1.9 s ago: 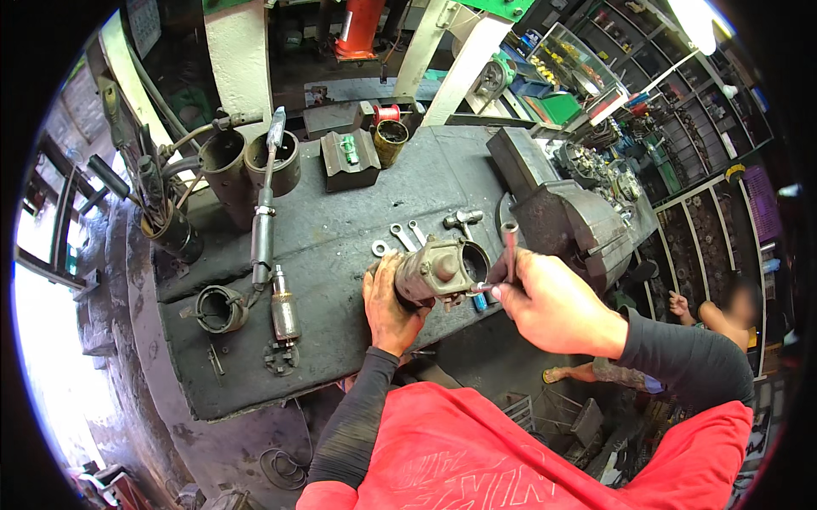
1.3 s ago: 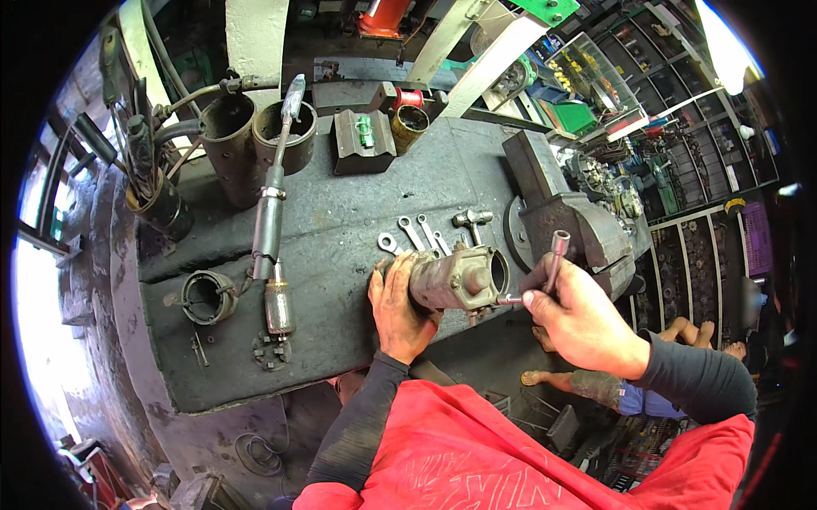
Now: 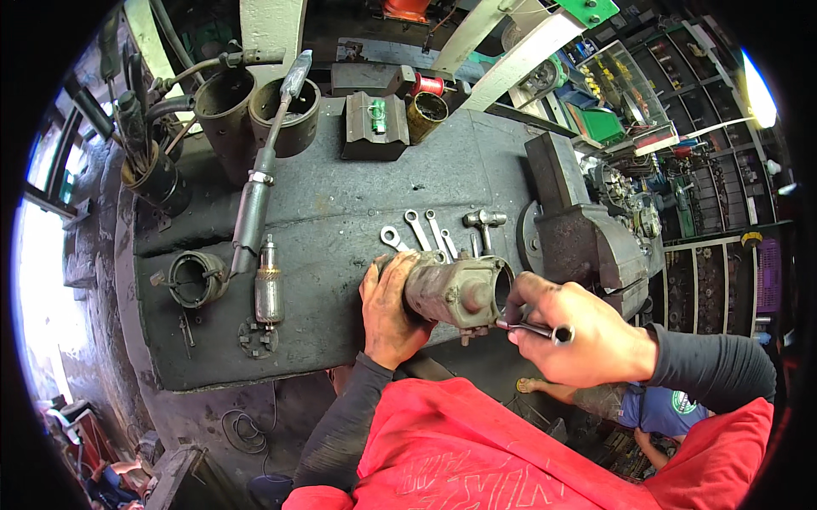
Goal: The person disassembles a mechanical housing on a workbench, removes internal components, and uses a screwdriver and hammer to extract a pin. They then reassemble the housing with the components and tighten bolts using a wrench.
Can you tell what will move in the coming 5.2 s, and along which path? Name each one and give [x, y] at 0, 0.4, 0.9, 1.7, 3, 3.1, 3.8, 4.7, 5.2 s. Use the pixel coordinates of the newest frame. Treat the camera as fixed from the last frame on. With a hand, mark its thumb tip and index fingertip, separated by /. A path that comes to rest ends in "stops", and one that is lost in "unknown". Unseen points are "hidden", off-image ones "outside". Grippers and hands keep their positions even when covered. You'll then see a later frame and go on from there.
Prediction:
Y-shaped socket wrench: [534, 329] [550, 332] [559, 345] [581, 349] [518, 276] [521, 275] [583, 292] hidden hidden
grey metal starter motor housing: [453, 292] [459, 298] [460, 299] [408, 285] [481, 295] [482, 294] [471, 290] [488, 275] [487, 274]
left hand: [434, 309]/[415, 260] [435, 306]/[419, 261] [433, 313]/[423, 262] [410, 304]/[395, 260] [469, 334]/[465, 320] [470, 335]/[465, 323] [487, 325]/[481, 308] [485, 305]/[475, 290] [488, 298]/[476, 282]
right hand: [521, 339]/[520, 322] [524, 340]/[529, 328] [521, 344]/[517, 325] [587, 290]/[546, 285] [510, 274]/[517, 269] [514, 276]/[528, 266] [474, 263]/[479, 242] [490, 248]/[495, 237] [493, 246]/[496, 241]

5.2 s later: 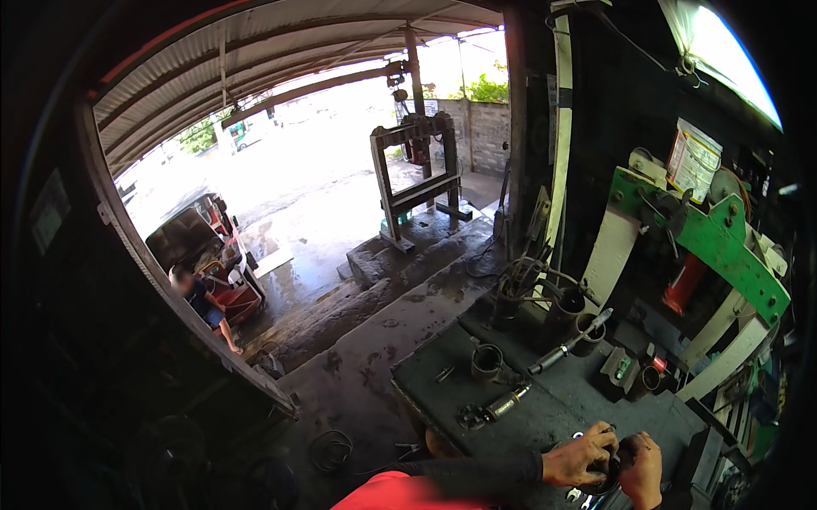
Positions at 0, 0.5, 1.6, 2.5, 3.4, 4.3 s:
Y-shaped socket wrench: hidden hidden hidden outside [647, 447] [641, 444]
left hand: [598, 481]/[601, 466] [602, 482]/[610, 470] [601, 482]/[606, 472] [579, 473]/[589, 466] [604, 459]/[616, 443] [612, 465]/[616, 455]
right hand: [623, 454]/[626, 451] [616, 457]/[625, 449] [613, 459]/[623, 447] outside [641, 459]/[657, 443] [622, 459]/[629, 456]

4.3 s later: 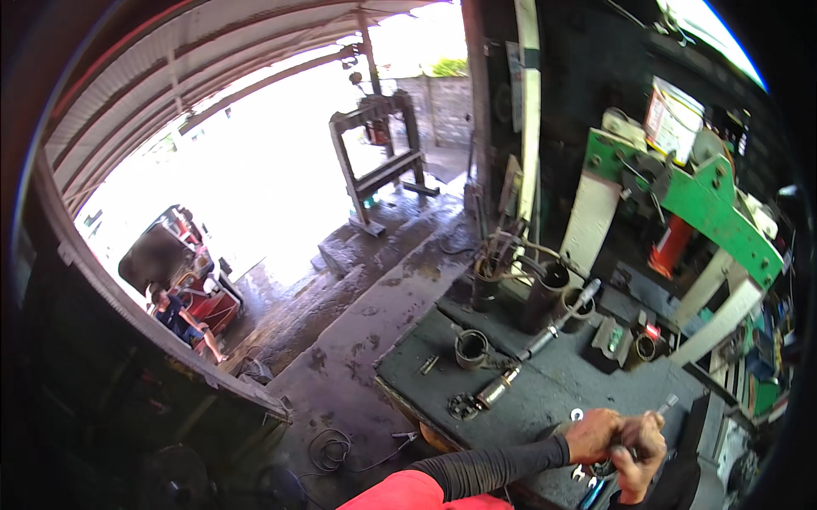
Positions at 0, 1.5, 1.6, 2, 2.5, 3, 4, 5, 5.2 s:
Y-shaped socket wrench: [645, 427] [632, 418] [635, 424] [640, 420] [638, 415] [633, 415] [624, 428] [632, 490] [623, 488]
grey metal starter motor housing: [603, 459] [613, 443] [616, 445] [616, 445] [606, 447] [603, 446] [588, 445] [589, 453] [586, 454]
right hand: [626, 445]/[633, 441] [631, 411]/[624, 404] [642, 417]/[631, 413] [651, 407]/[633, 404] [647, 406]/[630, 407] [644, 404]/[622, 411] [634, 405]/[610, 421] [644, 475]/[624, 489] [637, 474]/[616, 489]

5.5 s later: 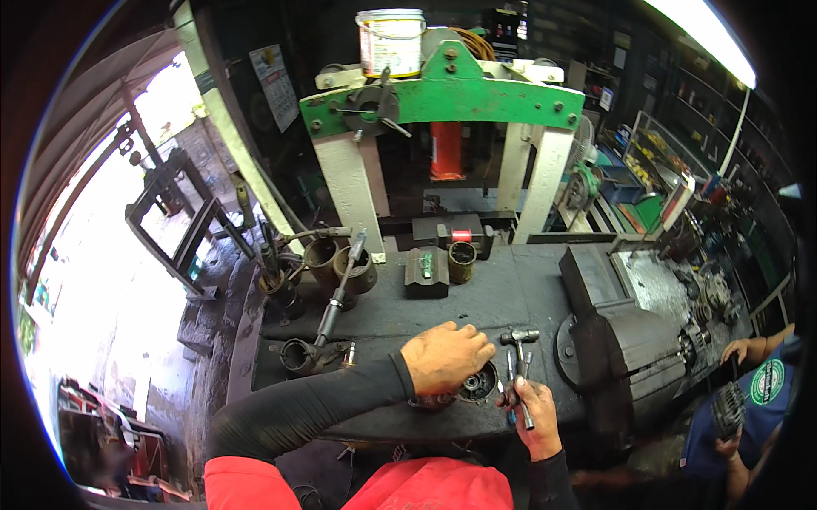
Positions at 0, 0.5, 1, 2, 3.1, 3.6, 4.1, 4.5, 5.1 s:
Y-shaped socket wrench: [522, 393] [520, 396] [520, 398] [514, 407] [538, 390] [484, 377] [482, 381] [503, 377] [505, 385]
grey metal starter motor housing: [460, 384] [458, 382] [459, 383] [489, 382] [442, 378] stops
small housing bolt: hidden hidden hidden hidden [329, 386] [287, 394] stops
left hand: [466, 367]/[480, 351] [464, 358]/[471, 341] [462, 360]/[476, 343] [486, 349]/[482, 337] [341, 392]/[335, 380] [296, 396]/[287, 387] [422, 407]/[415, 390] [492, 397]/[490, 381] [490, 403]/[487, 384]
right hand: [519, 378]/[510, 399] [520, 379]/[509, 401] [520, 380]/[510, 401] [518, 385]/[510, 406] [544, 372]/[531, 382] [482, 358]/[469, 343] [476, 367]/[473, 353] [499, 398]/[494, 386] [502, 390]/[499, 375]

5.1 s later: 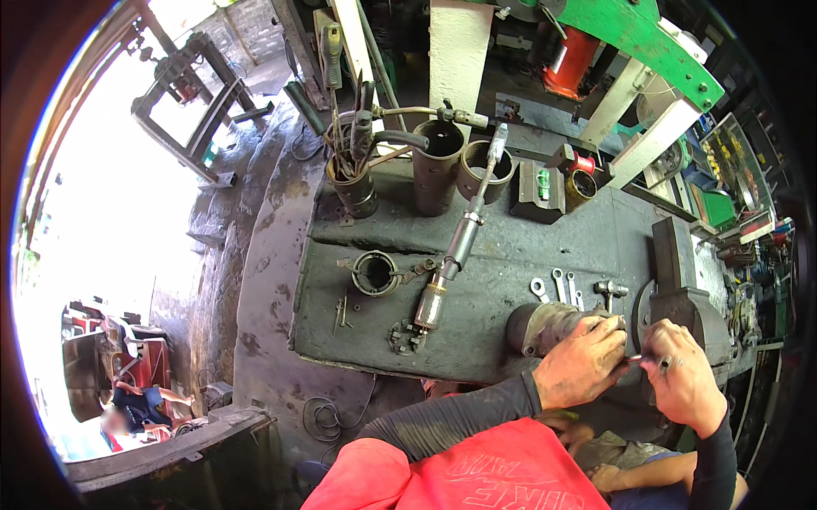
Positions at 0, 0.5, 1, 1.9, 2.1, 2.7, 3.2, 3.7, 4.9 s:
Y-shaped socket wrench: [652, 363] [648, 355] [688, 359] [639, 377] [638, 377] [631, 381] [622, 386] [618, 387] [614, 384]
grey metal starter motor housing: [562, 331] [561, 333] [574, 334] [593, 338] [593, 339] [596, 338] [589, 335] stops
left hand: [619, 373]/[622, 352] [608, 374]/[621, 350] [600, 372]/[613, 356] [602, 372]/[604, 356] [603, 371]/[604, 357] [607, 372]/[603, 353] [595, 364]/[594, 352] [589, 366]/[592, 351] [587, 367]/[596, 352]
right hand: [646, 367]/[650, 353] [651, 339]/[645, 335] [680, 375]/[684, 362] [636, 377]/[634, 377] [635, 378]/[632, 378] [631, 382]/[626, 382] [622, 389]/[618, 384] [619, 390]/[614, 385] [613, 387]/[609, 380]

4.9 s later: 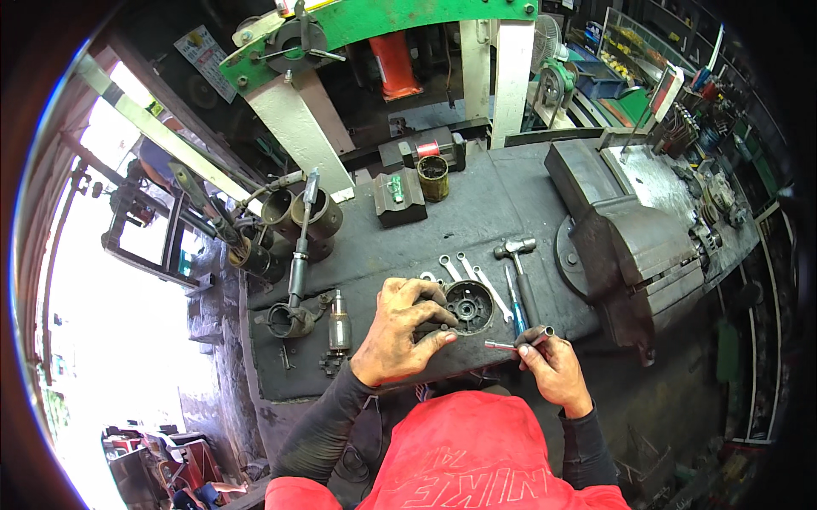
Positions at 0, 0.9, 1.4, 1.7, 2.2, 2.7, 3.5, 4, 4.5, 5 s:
Y-shaped socket wrench: [525, 346] [525, 347] [545, 331] [552, 305] [431, 288] [386, 294] [353, 303] [390, 300] [401, 308] [395, 294]
grey metal starter motor housing: [452, 309] [452, 308] [436, 314] [436, 314] [436, 314] [435, 311] [417, 333] [417, 327] [458, 306] [454, 318]
small housing bolt: hidden hidden [325, 344] [287, 373] [294, 358] [294, 358] hidden hidden hidden hidden
left hand: [449, 341]/[451, 323] [456, 339]/[442, 322] [355, 335]/[342, 328] [299, 367]/[292, 365] [354, 345]/[345, 332] [419, 308]/[409, 292] [394, 313]/[389, 294] [401, 312]/[394, 303] [409, 329]/[402, 302] [428, 317]/[420, 297]
right hand: [522, 349]/[519, 343] [521, 348]/[519, 344] [543, 330]/[541, 324] [547, 306]/[547, 296] [432, 304]/[426, 274] [406, 301]/[388, 278] [369, 317]/[369, 297] [382, 257]/[384, 275] [376, 342]/[376, 321] [398, 317]/[381, 307]

